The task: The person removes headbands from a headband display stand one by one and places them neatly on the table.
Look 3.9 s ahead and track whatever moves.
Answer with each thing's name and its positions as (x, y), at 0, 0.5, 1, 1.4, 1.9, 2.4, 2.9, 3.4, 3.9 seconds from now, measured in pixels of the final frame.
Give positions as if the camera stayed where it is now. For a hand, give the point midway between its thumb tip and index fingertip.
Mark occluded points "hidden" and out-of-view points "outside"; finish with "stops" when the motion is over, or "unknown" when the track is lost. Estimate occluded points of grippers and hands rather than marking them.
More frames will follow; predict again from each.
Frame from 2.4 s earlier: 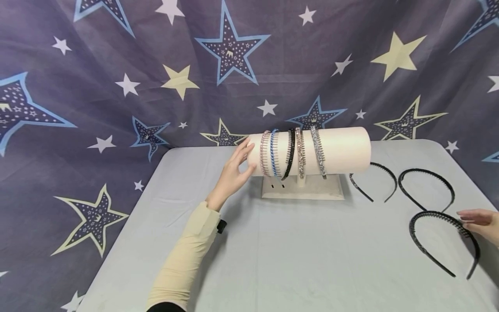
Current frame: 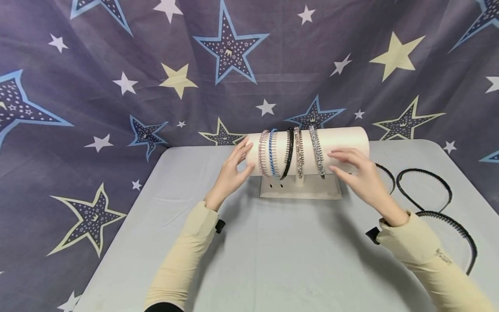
silver rhinestone headband: (317, 149) (317, 149) (317, 147) (317, 147) (321, 145) (328, 144) (339, 143) (351, 142) (365, 140)
right hand: (324, 162) (315, 160) (311, 159) (309, 158) (313, 157) (318, 157) (329, 156) (341, 156) (352, 155)

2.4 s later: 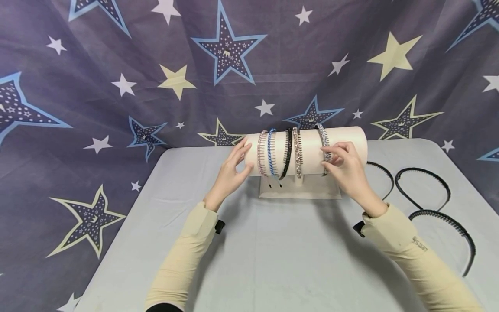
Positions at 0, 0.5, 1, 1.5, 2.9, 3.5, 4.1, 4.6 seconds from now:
silver rhinestone headband: (326, 144) (337, 143) (349, 141) (363, 140) (377, 135) (385, 136) (388, 147) (386, 157)
right hand: (317, 156) (327, 156) (339, 156) (350, 155) (369, 152) (385, 156) (394, 163) (400, 173)

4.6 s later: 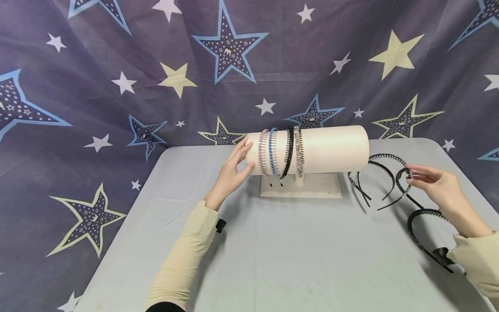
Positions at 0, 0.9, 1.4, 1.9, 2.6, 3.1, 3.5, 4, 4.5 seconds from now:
silver rhinestone headband: (388, 156) (385, 178) (382, 190) (380, 198) (378, 201) stops
right hand: (401, 172) (401, 193) (397, 204) (393, 210) (392, 214) (391, 215) (391, 214) (384, 200) (375, 180)

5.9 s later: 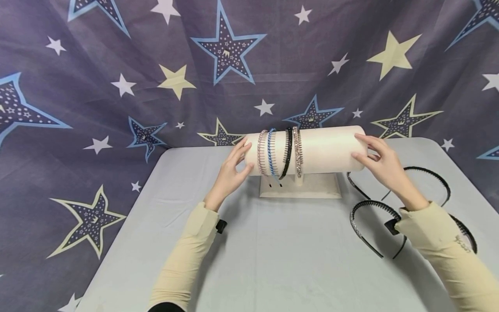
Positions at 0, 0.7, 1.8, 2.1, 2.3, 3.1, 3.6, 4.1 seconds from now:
pink beaded headband: (259, 151) (259, 151) (259, 150) (258, 149) (257, 149) (248, 149) (244, 148) (230, 142)
left hand: (247, 154) (246, 158) (256, 162) (255, 161) (253, 162) (241, 163) (237, 162) (223, 161)

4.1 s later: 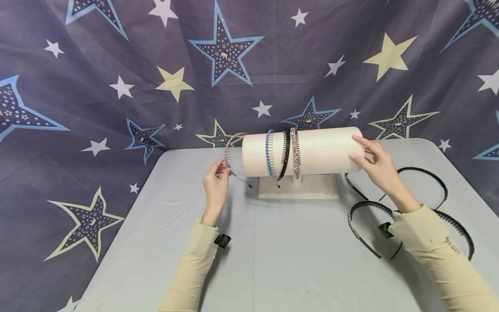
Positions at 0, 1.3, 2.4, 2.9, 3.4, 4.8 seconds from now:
pink beaded headband: (228, 143) (222, 156) (222, 166) (224, 168) stops
left hand: (221, 163) (198, 173) (202, 177) (201, 180) (202, 179) (224, 168)

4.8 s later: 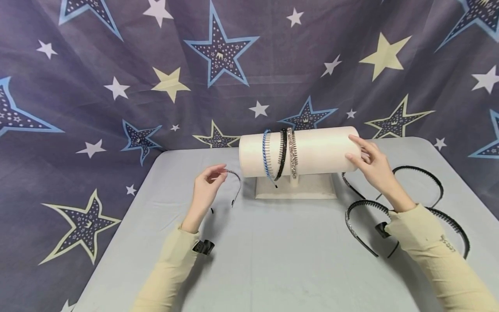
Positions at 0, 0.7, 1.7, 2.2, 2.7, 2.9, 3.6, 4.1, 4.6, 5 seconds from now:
blue beaded headband: (264, 152) (264, 152) (264, 152) (264, 151) (265, 151) (265, 151) (263, 151) (259, 150) (251, 148) (247, 147)
left hand: (221, 169) (242, 169) (258, 169) (263, 169) (265, 168) (266, 169) (262, 170) (255, 169) (248, 167) (244, 166)

